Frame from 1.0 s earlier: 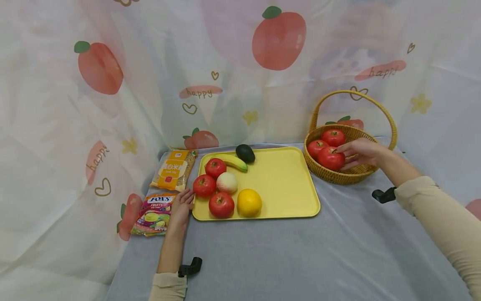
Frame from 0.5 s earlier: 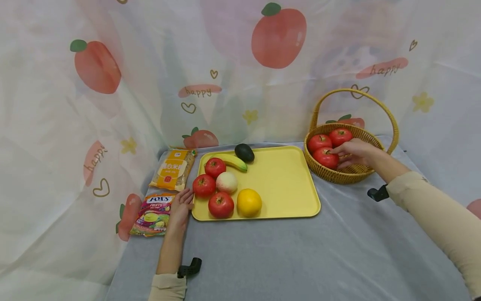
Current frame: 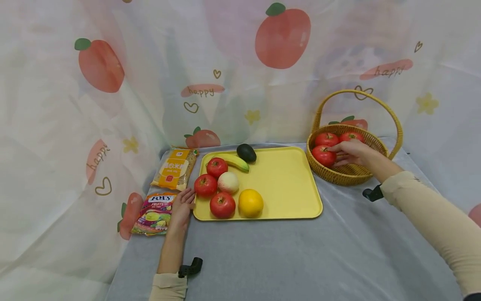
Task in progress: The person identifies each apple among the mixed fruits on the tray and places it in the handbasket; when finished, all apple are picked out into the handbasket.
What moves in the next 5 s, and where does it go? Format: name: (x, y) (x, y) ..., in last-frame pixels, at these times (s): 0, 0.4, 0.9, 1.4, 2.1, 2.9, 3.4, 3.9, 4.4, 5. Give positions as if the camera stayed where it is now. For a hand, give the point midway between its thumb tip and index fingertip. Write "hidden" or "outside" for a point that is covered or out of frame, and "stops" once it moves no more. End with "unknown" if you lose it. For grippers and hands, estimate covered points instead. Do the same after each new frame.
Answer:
right hand: (336, 150) (341, 149) (339, 147) (336, 143) (311, 151) (274, 168) (254, 182) (244, 187) (237, 193) (234, 195)

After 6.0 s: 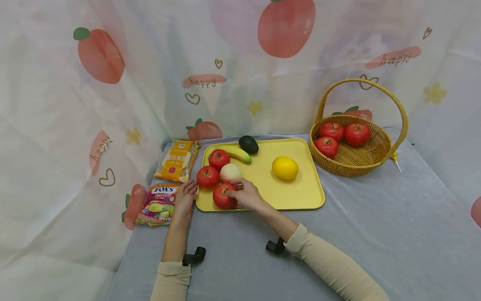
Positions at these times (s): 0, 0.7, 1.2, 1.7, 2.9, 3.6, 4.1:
red apple: (225, 196) (226, 192) (230, 188) (237, 182) (258, 166) (270, 158) (281, 154)
right hand: (236, 188) (238, 183) (243, 179) (250, 173) (271, 158) (283, 150) (295, 146)

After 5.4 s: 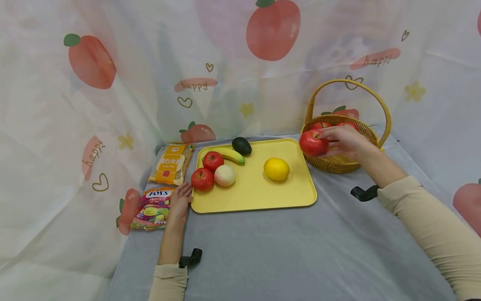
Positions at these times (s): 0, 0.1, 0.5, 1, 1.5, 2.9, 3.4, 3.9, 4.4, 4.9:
red apple: (313, 143) (317, 142) (326, 144) (332, 148) (331, 151) (321, 150) stops
right hand: (324, 133) (327, 133) (336, 135) (342, 137) (342, 143) (333, 142) (333, 137) (315, 133) (301, 136) (289, 142)

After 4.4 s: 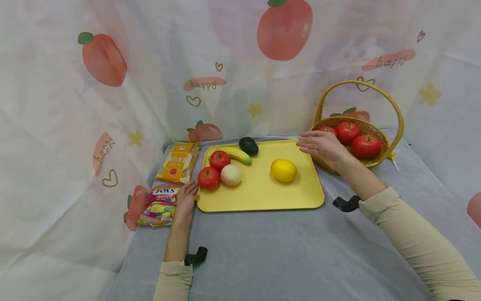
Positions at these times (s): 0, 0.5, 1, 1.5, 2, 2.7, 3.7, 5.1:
right hand: (309, 137) (297, 144) (287, 150) (278, 154) (261, 160) (237, 173) (230, 166) (223, 171)

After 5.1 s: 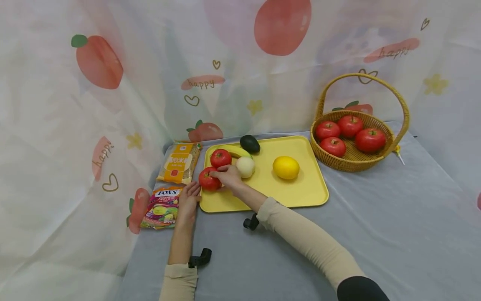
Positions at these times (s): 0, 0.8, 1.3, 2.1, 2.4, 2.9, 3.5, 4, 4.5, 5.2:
red apple: (210, 179) (209, 179) (210, 174) (221, 167) (229, 163) (244, 158) (266, 150) (281, 146) (298, 141) (318, 138)
right hand: (224, 171) (224, 170) (224, 164) (234, 158) (243, 153) (257, 150) (281, 141) (295, 137) (313, 132) (331, 127)

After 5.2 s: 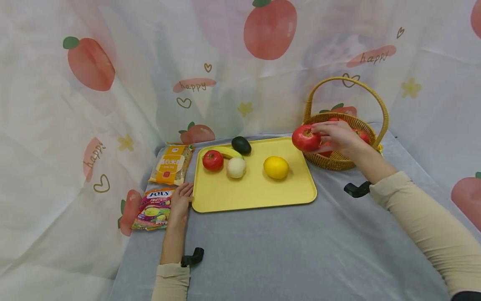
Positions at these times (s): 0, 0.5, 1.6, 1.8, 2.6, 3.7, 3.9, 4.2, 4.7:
red apple: (306, 138) (320, 142) (342, 144) (345, 147) (347, 149) (347, 149) (347, 149) (347, 149) hidden
right hand: (318, 127) (331, 130) (344, 134) (348, 137) (345, 130) (325, 123) (319, 124) (308, 126) (288, 134)

